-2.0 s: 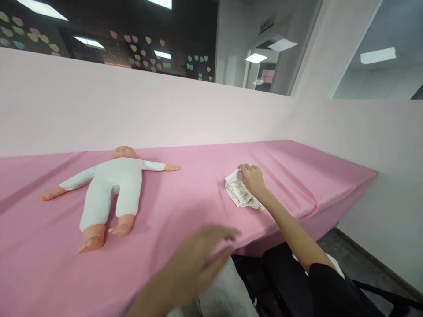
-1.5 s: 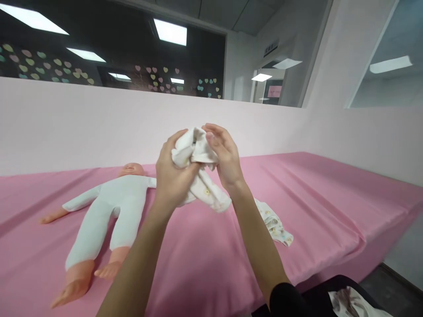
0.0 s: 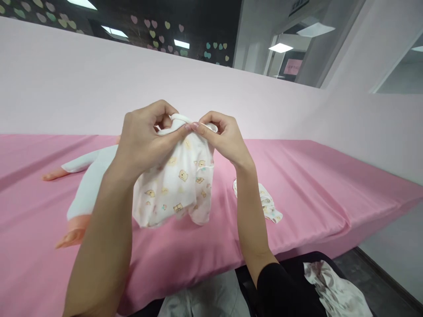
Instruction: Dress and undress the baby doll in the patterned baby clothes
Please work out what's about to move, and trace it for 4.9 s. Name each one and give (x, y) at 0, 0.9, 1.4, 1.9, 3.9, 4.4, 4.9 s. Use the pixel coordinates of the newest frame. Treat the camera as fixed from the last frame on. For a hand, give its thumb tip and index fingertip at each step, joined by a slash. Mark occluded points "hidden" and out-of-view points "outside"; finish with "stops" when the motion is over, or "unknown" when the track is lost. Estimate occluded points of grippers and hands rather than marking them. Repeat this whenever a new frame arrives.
white patterned baby shirt: (177, 176) (166, 193) (163, 181) (193, 203) (181, 158) (180, 203) (180, 196)
left hand: (193, 128)/(181, 128) (176, 124)/(162, 140) (163, 120)/(155, 131) (191, 155)/(211, 122) unknown
right hand: (193, 121)/(198, 132) (177, 129)/(176, 133) (172, 121)/(176, 120) (185, 138)/(183, 124) (269, 113)/(268, 105) (228, 153)/(224, 147) (218, 160)/(219, 161)

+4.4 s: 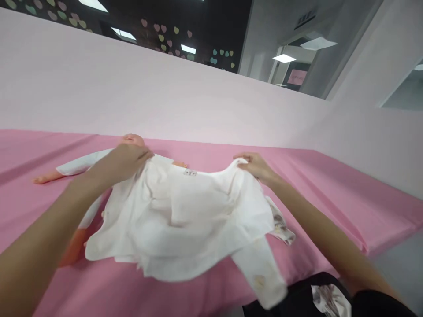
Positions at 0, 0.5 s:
white patterned baby shirt: (185, 220) (183, 208)
right hand: (239, 165)/(234, 158) (223, 168)/(224, 170)

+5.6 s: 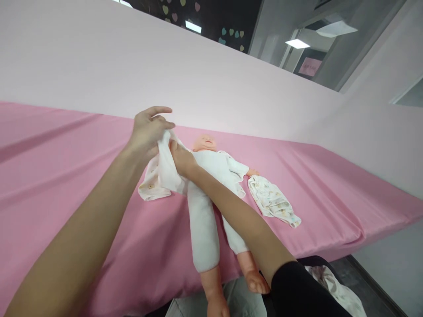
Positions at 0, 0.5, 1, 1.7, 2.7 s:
white patterned baby shirt: (167, 169) (175, 164) (172, 177) (173, 175) (198, 164)
baby doll with white body: (213, 176) (212, 180) (211, 178) (211, 178) (203, 186)
left hand: (173, 128)/(172, 113) (211, 163)/(213, 152) (190, 152)/(183, 155) unknown
right hand: (168, 153)/(172, 145) (191, 137)/(187, 128) unknown

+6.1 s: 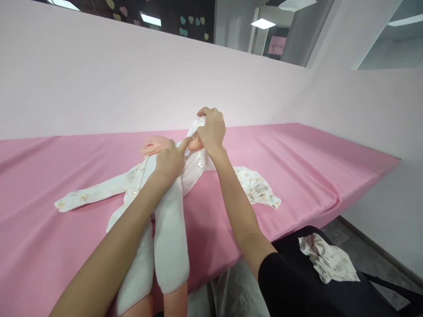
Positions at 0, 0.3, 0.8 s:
right hand: (207, 128)/(199, 116) (212, 133)/(207, 128) (208, 131)/(204, 118)

